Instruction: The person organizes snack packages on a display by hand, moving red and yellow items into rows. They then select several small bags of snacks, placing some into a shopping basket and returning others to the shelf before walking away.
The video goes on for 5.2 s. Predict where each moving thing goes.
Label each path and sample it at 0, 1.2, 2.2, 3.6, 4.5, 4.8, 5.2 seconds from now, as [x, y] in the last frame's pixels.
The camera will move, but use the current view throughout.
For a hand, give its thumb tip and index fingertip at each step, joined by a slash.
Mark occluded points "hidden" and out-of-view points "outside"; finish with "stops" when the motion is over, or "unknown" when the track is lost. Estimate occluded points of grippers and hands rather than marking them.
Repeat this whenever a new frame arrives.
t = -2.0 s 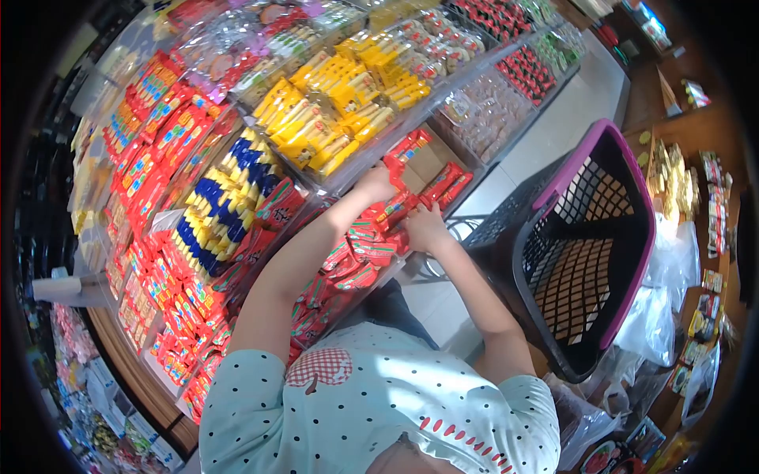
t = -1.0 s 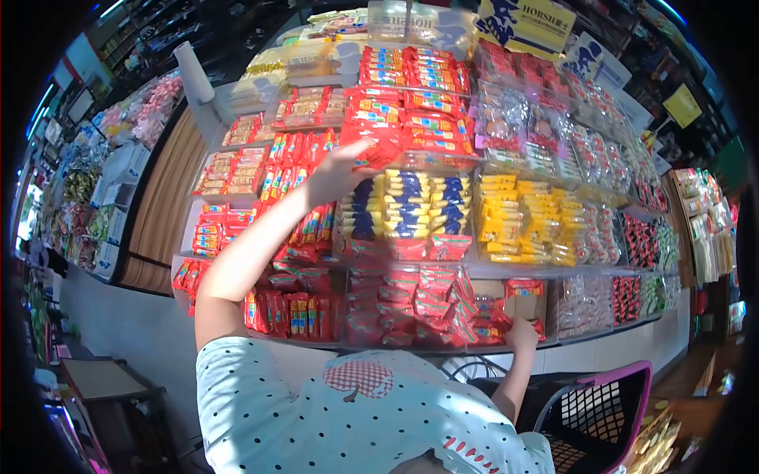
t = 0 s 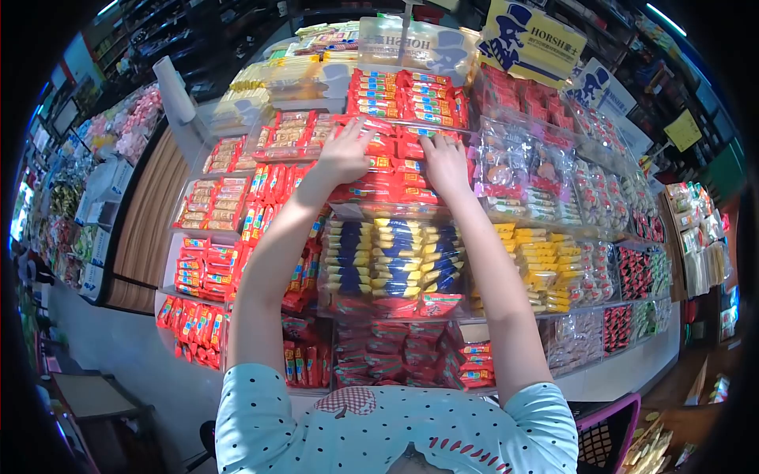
red snack packets: hidden hidden [496, 360] [500, 352] [494, 368] [499, 370] [413, 261]
red snack packets: hidden hidden [486, 381] [486, 371] [490, 370] [485, 368] [493, 323]
left hand: [360, 153]/[370, 127] [388, 159]/[395, 128] [481, 358]/[489, 349] [483, 366]/[495, 338] [489, 371]/[501, 366] [496, 385]/[504, 371] [410, 285]/[407, 259]
right hand: [431, 157]/[424, 140] [444, 176]/[450, 145] [486, 386]/[489, 380] [460, 386]/[471, 383] [469, 389]/[480, 373] [477, 386]/[480, 372] [495, 330]/[502, 312]

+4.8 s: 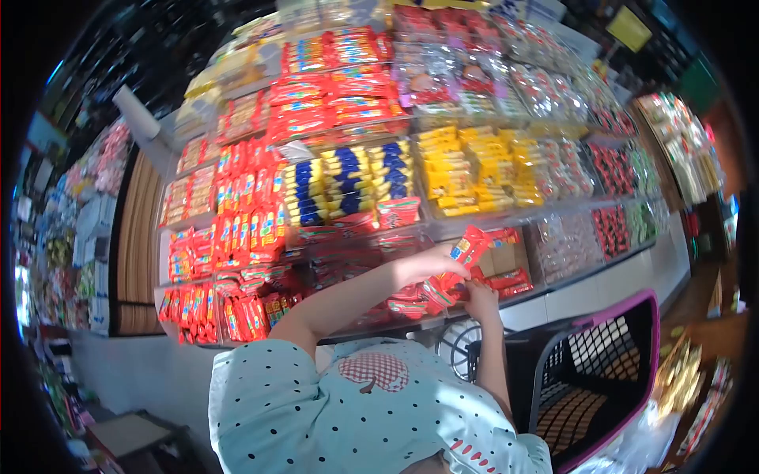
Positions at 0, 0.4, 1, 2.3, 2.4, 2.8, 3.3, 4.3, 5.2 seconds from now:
red snack packets: [465, 254] [329, 145] [286, 87] [277, 93] [277, 93] hidden hidden hidden hidden
red snack packets: [470, 278] [435, 197] [337, 95] [343, 101] [343, 101] hidden hidden hidden hidden
red snack packet: hidden [453, 279] [453, 279] [453, 279] [453, 279] [453, 279] [482, 281] [489, 269] [474, 282]
red snack packets: [510, 283] [510, 283] [510, 283] [510, 283] [510, 283] [510, 283] [510, 283] [524, 279] [526, 280]
left hand: [470, 275]/[477, 261] [334, 169]/[330, 153] [307, 115]/[301, 84] [320, 179]/[321, 158] [350, 220]/[357, 203] [427, 318]/[436, 313] [469, 290]/[473, 278] [481, 282]/[481, 251] [492, 273]/[489, 276]
right hand: [468, 301]/[468, 285] [446, 210]/[447, 190] [348, 107]/[341, 92] [416, 189]/[425, 164] [445, 233]/[456, 212] [473, 318]/[481, 309] [482, 325]/[490, 314] [501, 277]/[507, 277] [505, 281]/[514, 279]

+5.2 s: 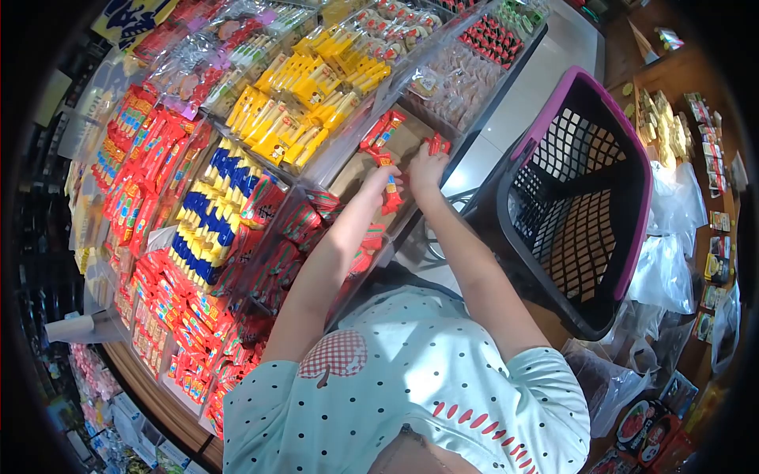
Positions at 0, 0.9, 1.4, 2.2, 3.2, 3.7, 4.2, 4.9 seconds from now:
red snack packet: [389, 190] [409, 124] [407, 127] [403, 129] [398, 139] stops
red snack packets: [438, 146] [438, 138] [438, 145] [433, 138] [420, 152] stops
clear and pink snack bag: hidden hidden hidden hidden [188, 72] [188, 73] [210, 63] [368, 161]
clear and pink snack bag: hidden hidden hidden hidden [224, 26] [224, 25] outside [467, 125]
left hand: [397, 169]/[398, 172] [416, 140]/[407, 114] [398, 167]/[415, 138] [394, 156]/[397, 130] [183, 70]/[173, 72] [184, 70]/[176, 73] [186, 73]/[177, 75] [369, 171]/[355, 162]
right hand: [419, 163]/[427, 154] [412, 147]/[423, 139] [410, 164]/[413, 145] [397, 163]/[406, 140] [236, 29]/[221, 9] [233, 22]/[224, 10] outside [492, 126]/[492, 115]

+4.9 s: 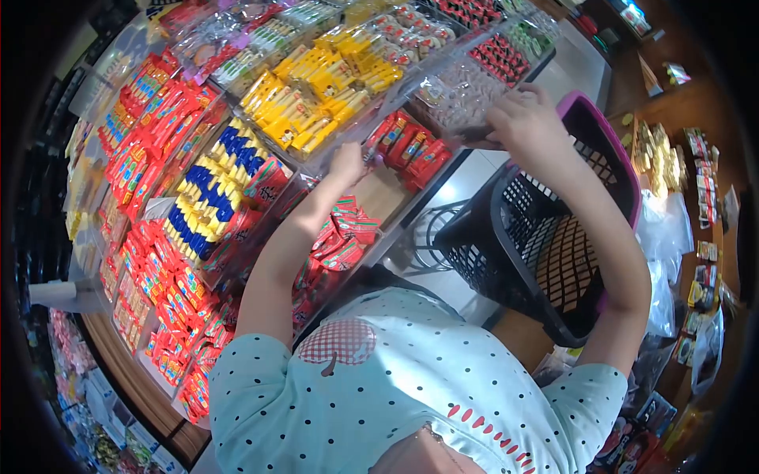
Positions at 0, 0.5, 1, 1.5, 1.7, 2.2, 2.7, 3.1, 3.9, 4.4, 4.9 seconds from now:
clear and pink snack bag: [371, 158] [358, 165] [348, 172] [316, 155] [316, 155] hidden hidden hidden hidden hidden hidden
clear and pink snack bag: [472, 128] [368, 176] [364, 181] [356, 172] [356, 172] [356, 172] [356, 172] [356, 172] hidden hidden hidden
clear and pink snack bag: hidden hidden hidden [189, 42] [189, 42] [206, 35] [202, 31] [302, 72] [365, 168] [362, 169] [352, 172]
clear and pink snack bag: hidden hidden hidden [234, 1] [234, 1] [246, 7] outside [390, 12] [378, 188] [375, 195] [376, 187]
left hand: [371, 167]/[359, 157] [351, 168]/[348, 159] [334, 172]/[337, 160] [243, 128]/[247, 108] [184, 67]/[179, 53] [207, 51]/[196, 35] [201, 46]/[200, 39] [288, 79]/[278, 78] [361, 184]/[360, 177] [367, 182]/[361, 174] [345, 160]/[335, 148]
right hand: [494, 131]/[496, 121] [379, 176]/[376, 172] [355, 171]/[353, 166] [312, 85]/[300, 74] [288, 3]/outside [261, 6]/outside [258, 9]/outside [409, 10]/[410, 7] [396, 185]/[398, 181] [383, 187]/[381, 186] [347, 132]/[346, 125]

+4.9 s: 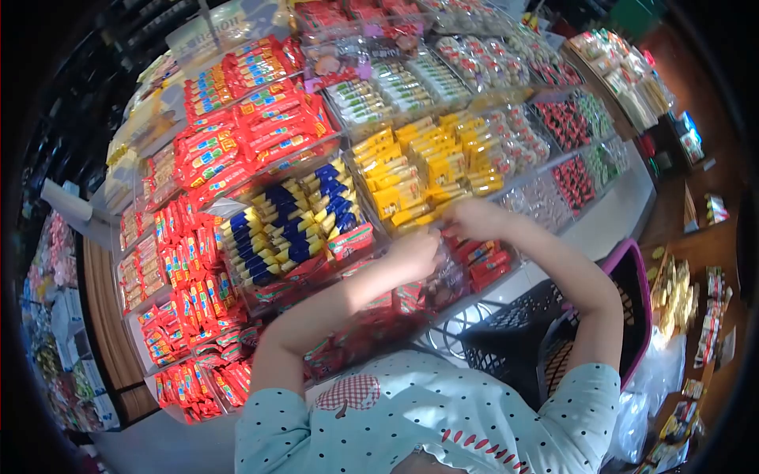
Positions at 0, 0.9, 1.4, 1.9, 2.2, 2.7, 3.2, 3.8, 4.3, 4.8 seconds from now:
clear and pink snack bag: [336, 64] [346, 60] [344, 60] [382, 90] [468, 185] [443, 267] [439, 271] stops
clear and pink snack bag: [391, 45] [381, 36] [405, 32] [509, 114] [565, 225] [598, 326] [531, 339] [484, 231] [485, 216] [484, 218]
left hand: [438, 258]/[432, 242] [329, 58]/[328, 42] [327, 67]/[333, 56] [371, 92]/[370, 82] [447, 186]/[443, 182] [461, 293]/[459, 281] [496, 319]/[510, 304] [470, 234]/[464, 223] [470, 223]/[469, 219] [472, 222]/[471, 219]
right hand: [452, 235]/[451, 226] [390, 38]/[383, 25] [413, 34]/[405, 25] [524, 101]/[522, 87] [589, 218]/[588, 201] [615, 338]/[621, 324] [537, 352]/[544, 338] [458, 331]/[467, 319] [457, 337]/[462, 326] [451, 338]/[456, 327]

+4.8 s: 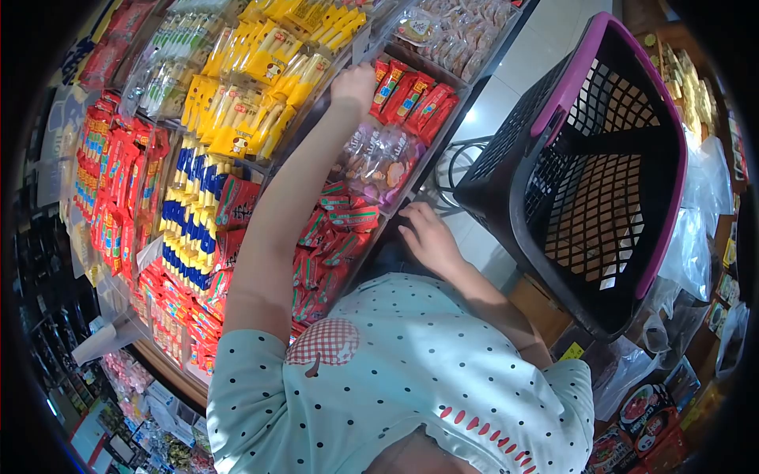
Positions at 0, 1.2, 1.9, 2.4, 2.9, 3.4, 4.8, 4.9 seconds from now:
clear and pink snack bag: [366, 65] [350, 83] hidden hidden hidden hidden hidden hidden
clear and pink snack bag: hidden hidden [103, 120] [90, 99] [280, 81] [381, 87] stops
left hand: [362, 77]/[360, 75] [301, 157]/[303, 135] [124, 193]/[116, 188] [124, 195]/[110, 191] [296, 84]/[287, 64] [363, 128]/[350, 106] [345, 156]/[343, 146] [351, 160]/[349, 149]
right hand: [404, 229]/[404, 214] [399, 229]/[398, 216] [139, 115]/[127, 109] [115, 72]/[112, 68] [332, 60]/[326, 55] [431, 80]/[421, 70] [389, 98]/[406, 88] [385, 102]/[405, 91]

